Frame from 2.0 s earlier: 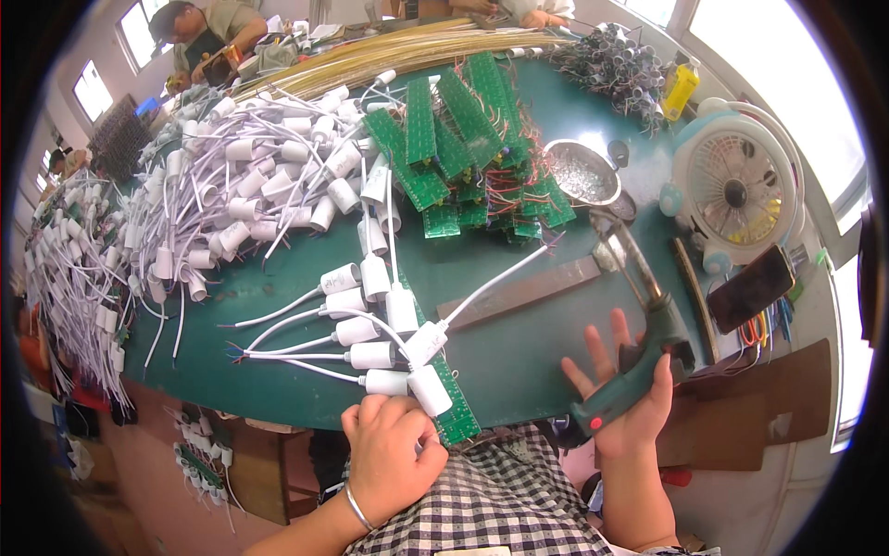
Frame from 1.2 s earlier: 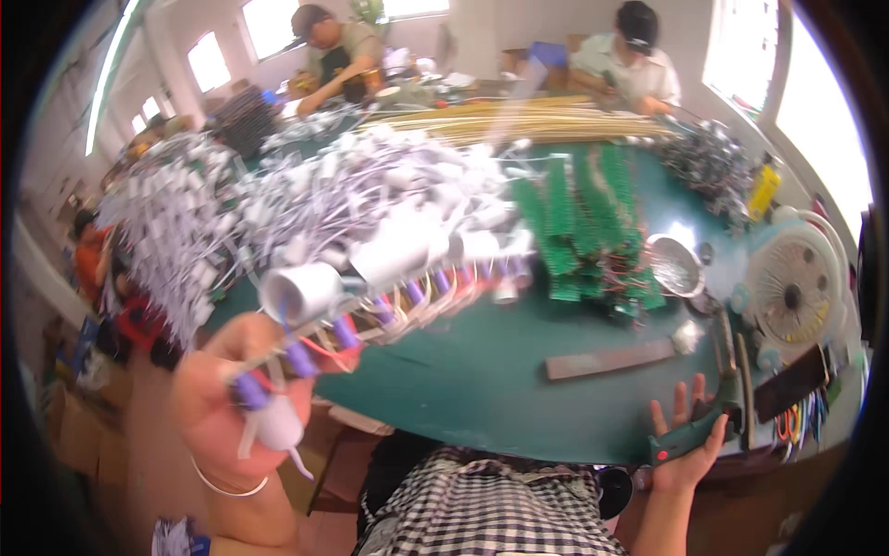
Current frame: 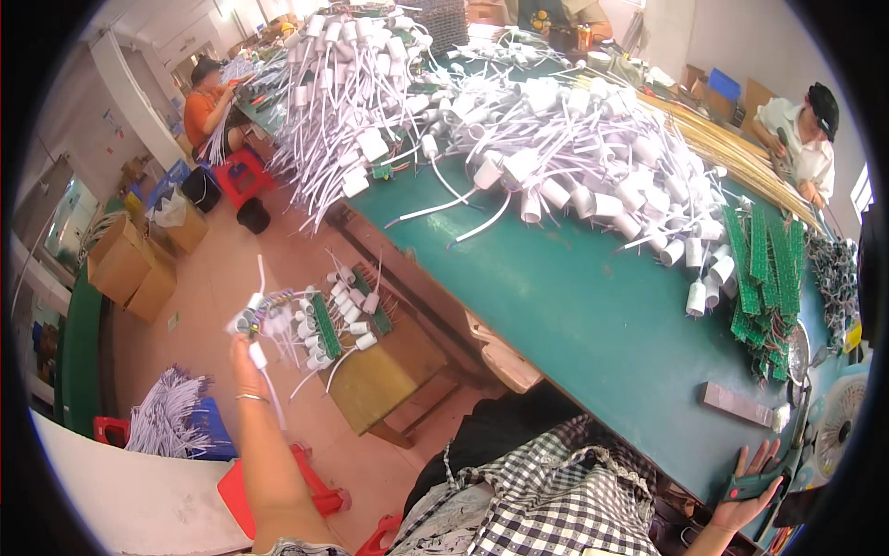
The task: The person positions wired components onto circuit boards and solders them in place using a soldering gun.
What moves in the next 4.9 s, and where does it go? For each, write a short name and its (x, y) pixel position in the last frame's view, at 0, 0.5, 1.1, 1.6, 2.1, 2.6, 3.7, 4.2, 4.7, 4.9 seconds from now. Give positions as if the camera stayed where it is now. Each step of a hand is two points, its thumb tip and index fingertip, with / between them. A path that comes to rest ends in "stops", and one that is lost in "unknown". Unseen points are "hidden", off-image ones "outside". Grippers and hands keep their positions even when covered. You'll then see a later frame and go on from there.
circuit board with white sockets attached: (267, 317) (323, 279) (335, 318) stops
green circuit board strip: (750, 241) (750, 241) (750, 241) (750, 241) (750, 241) (750, 241) (671, 390) stops
left hand: (244, 331)/(252, 323) (330, 305)/(332, 306) (480, 328)/(484, 315) unknown
right hand: (778, 478)/(777, 457) (782, 473)/(783, 446) (780, 481)/(787, 448) (791, 455)/(793, 420) (771, 477)/(768, 450) (762, 489)/(758, 467) stops

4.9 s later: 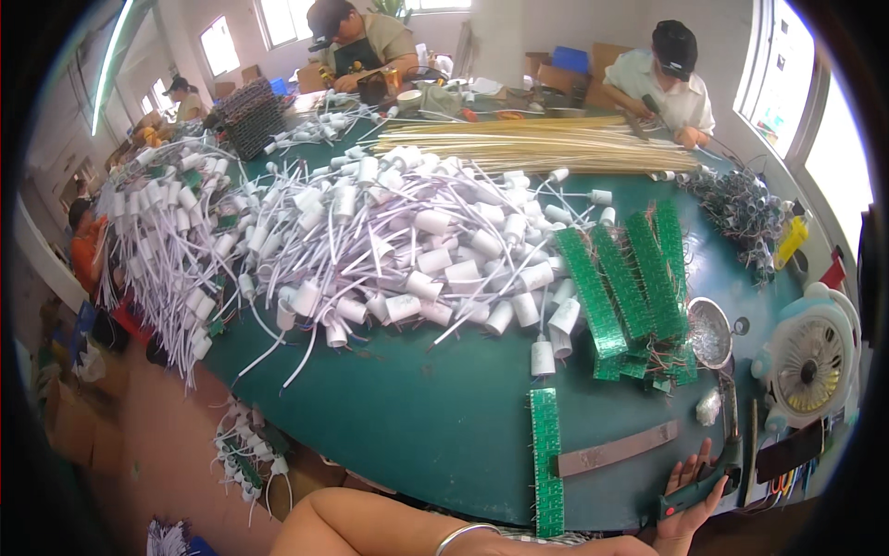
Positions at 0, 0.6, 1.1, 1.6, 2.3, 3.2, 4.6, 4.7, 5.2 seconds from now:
green soldering gun: (724, 459) (723, 461) (725, 463) (726, 458) (724, 463) outside outside outside outside
white wired socket: hidden hidden hidden (486, 402) (504, 491) (499, 527) hidden hidden (509, 526)
bunch of white wired sockets: (410, 199) (448, 209) (446, 252) (427, 326) (458, 321) stops
left hand: outside (453, 232)/(494, 180) (409, 246)/(446, 206) (364, 394)/(395, 347) (497, 506)/(512, 487) (512, 526)/(520, 522) unknown
right hand: (725, 474)/(715, 455) (722, 479)/(715, 455) (724, 480)/(718, 456) (724, 479)/(717, 456) (726, 479)/(717, 455) outside outside outside outside

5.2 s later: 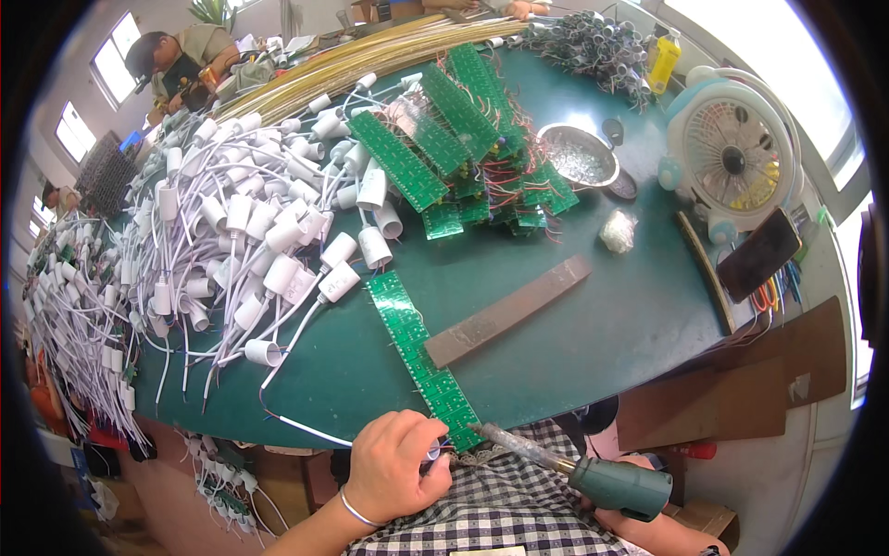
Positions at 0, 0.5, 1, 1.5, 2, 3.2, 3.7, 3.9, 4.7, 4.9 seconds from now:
green soldering gun: (606, 482) (597, 488) (591, 489) (606, 482) (623, 463) (602, 471) (587, 477) (581, 478) (596, 473) (595, 474)
left hand: (441, 453)/(440, 442) (436, 450)/(436, 446) (435, 451)/(437, 447) (437, 451)/(438, 448) (412, 466)/(393, 437) (423, 435)/(422, 427) stops
right hand: (588, 504)/(586, 496) (585, 512)/(583, 491) (578, 513)/(578, 490) (589, 498)/(585, 492) (615, 496)/(629, 448) (587, 493)/(586, 472) (570, 499)/(572, 481) (568, 497)/(568, 480) (581, 495)/(573, 485) (578, 497)/(572, 483)

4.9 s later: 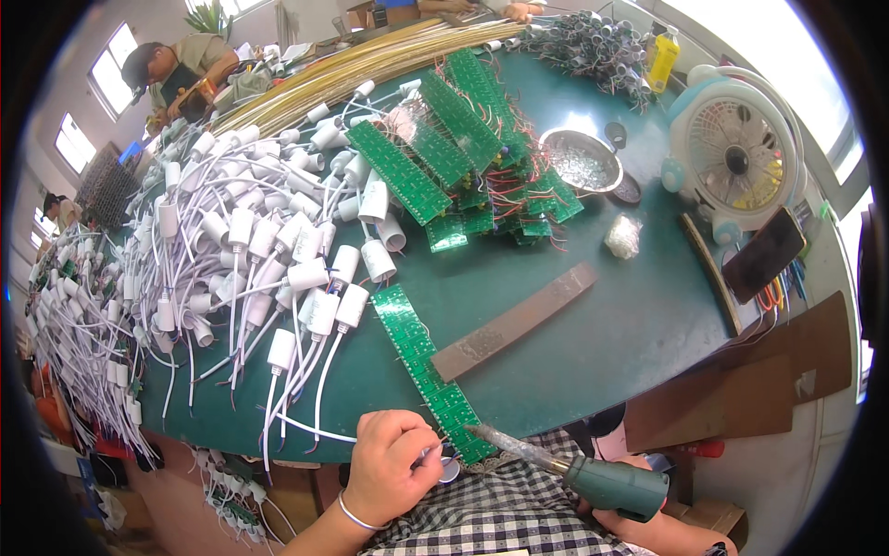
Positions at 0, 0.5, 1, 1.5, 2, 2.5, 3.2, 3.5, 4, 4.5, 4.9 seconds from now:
green soldering gun: (603, 481) (593, 487) (607, 476) (616, 462) (636, 438) (655, 421) (658, 410) (653, 413) (635, 431) (625, 475) (612, 483)
white wired socket: (418, 453) (416, 452) (414, 450) (412, 448) (412, 448) (412, 448) (440, 472) (456, 470) stops
white wired socket: (351, 304) (351, 304) (351, 304) (351, 304) (351, 304) (351, 304) (351, 304) (351, 304) (400, 448) (417, 442) (425, 449)
left hand: (434, 452)/(433, 444) (434, 450)/(435, 446) (434, 449)/(435, 445) (419, 448)/(389, 398) (395, 429)/(383, 395) (416, 325)/(395, 290) (429, 496)/(421, 465) (375, 466)/(372, 453) (428, 455)/(409, 428) (444, 453)/(443, 447) (444, 452)/(443, 449)
right hand: (587, 505)/(580, 491) (580, 506)/(579, 488) (584, 503)/(585, 482) (604, 489)/(608, 446) (623, 476)/(600, 447) (651, 451)/(637, 414) (646, 446)/(623, 411) (643, 447)/(616, 415) (633, 467)/(599, 433) (605, 503)/(614, 457) (583, 500)/(594, 469)

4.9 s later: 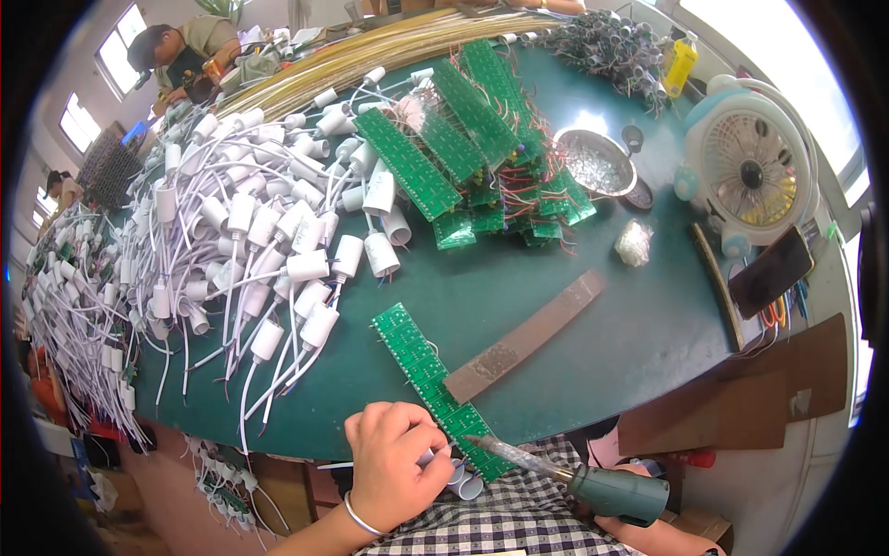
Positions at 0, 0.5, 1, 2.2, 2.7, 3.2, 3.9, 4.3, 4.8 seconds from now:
green soldering gun: (606, 491) (603, 488) (600, 492) (608, 484) (593, 492) (596, 492) (602, 487) (611, 481) (651, 424)
white wired socket: (424, 455) (425, 457) (428, 458) (430, 461) hidden hidden hidden hidden (434, 470)
left hand: (441, 453)/(439, 451) (441, 454)/(437, 446) (441, 455)/(439, 451) (440, 455)/(435, 451) (443, 454)/(439, 451) (442, 453)/(439, 451) (439, 454)/(436, 450) (450, 462)/(447, 457) (399, 443)/(388, 423)
right hand: (576, 507)/(589, 476) (588, 511)/(582, 500) (585, 515)/(587, 494) (596, 508)/(584, 484) (578, 516)/(579, 492) (578, 516)/(577, 494) (588, 510)/(584, 487) (589, 508)/(584, 485) (653, 455)/(615, 432)

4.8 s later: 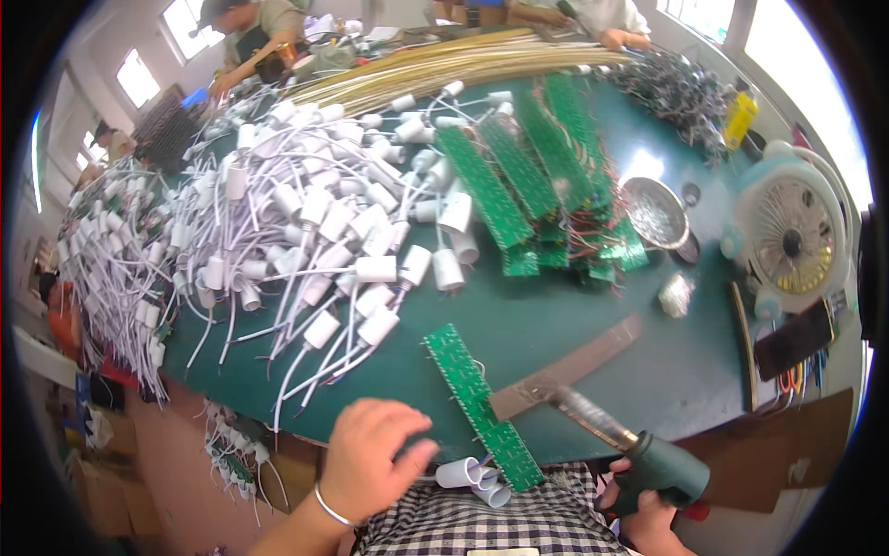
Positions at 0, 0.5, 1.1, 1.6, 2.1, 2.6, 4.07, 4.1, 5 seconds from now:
green soldering gun: (657, 463) (649, 416) (601, 387) (556, 418) (549, 419) (554, 420) (616, 393) stops
white wired socket: (378, 325) (398, 362) (391, 360) (397, 358) (397, 359) (398, 357) hidden hidden (395, 357)
white wired socket: (321, 329) (321, 329) (321, 329) (321, 329) (321, 329) (321, 329) (321, 329) (321, 329) (335, 361)
left hand: (428, 446)/(421, 426) (411, 380)/(400, 344) (408, 363)/(404, 359) (416, 363)/(409, 364) (416, 363)/(408, 364) (415, 360)/(408, 360) (423, 353)/(414, 354) (423, 352)/(415, 353) (354, 366)/(347, 351)
right hand: (653, 492)/(623, 466) (647, 446)/(631, 412) (584, 424)/(570, 394) (539, 454)/(560, 400) (529, 451)/(554, 401) (535, 448)/(559, 399) (597, 436)/(588, 402) (597, 438)/(589, 404) (603, 428)/(592, 398)

